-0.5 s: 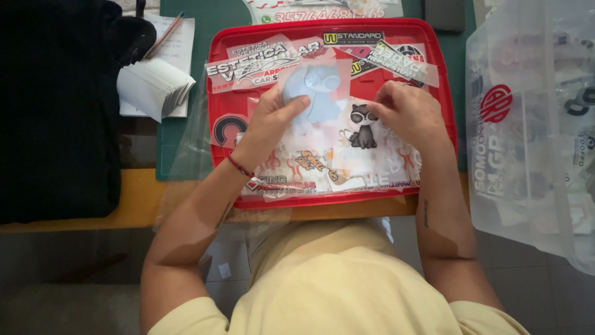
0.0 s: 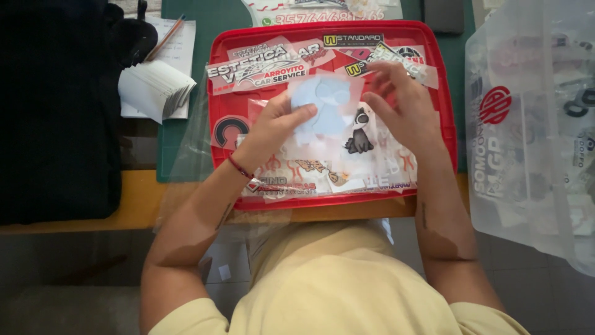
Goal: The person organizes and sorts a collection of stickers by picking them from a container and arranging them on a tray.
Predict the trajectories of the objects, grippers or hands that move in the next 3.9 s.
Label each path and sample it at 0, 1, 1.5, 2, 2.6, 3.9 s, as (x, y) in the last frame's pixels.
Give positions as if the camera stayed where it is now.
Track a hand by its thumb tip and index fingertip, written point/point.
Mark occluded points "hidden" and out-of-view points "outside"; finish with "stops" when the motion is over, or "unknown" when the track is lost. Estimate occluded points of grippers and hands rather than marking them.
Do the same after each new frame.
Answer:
stack of animal stickers (giraffe and elephant): (320, 104) (303, 94) (308, 94) (331, 105) (348, 98) (333, 103)
raccoon sticker: (326, 106) (376, 119) (356, 138) stops
left hand: (311, 111)/(316, 106) (304, 90)/(303, 85) (305, 96)/(304, 93) (319, 119)/(331, 90) (322, 110)/(311, 72) (312, 112)/(317, 96)
right hand: (366, 99)/(369, 67) (378, 95)/(364, 89) (363, 96)/(350, 84) (336, 126)/(335, 89) (358, 104)/(359, 108) (350, 118)/(350, 93)

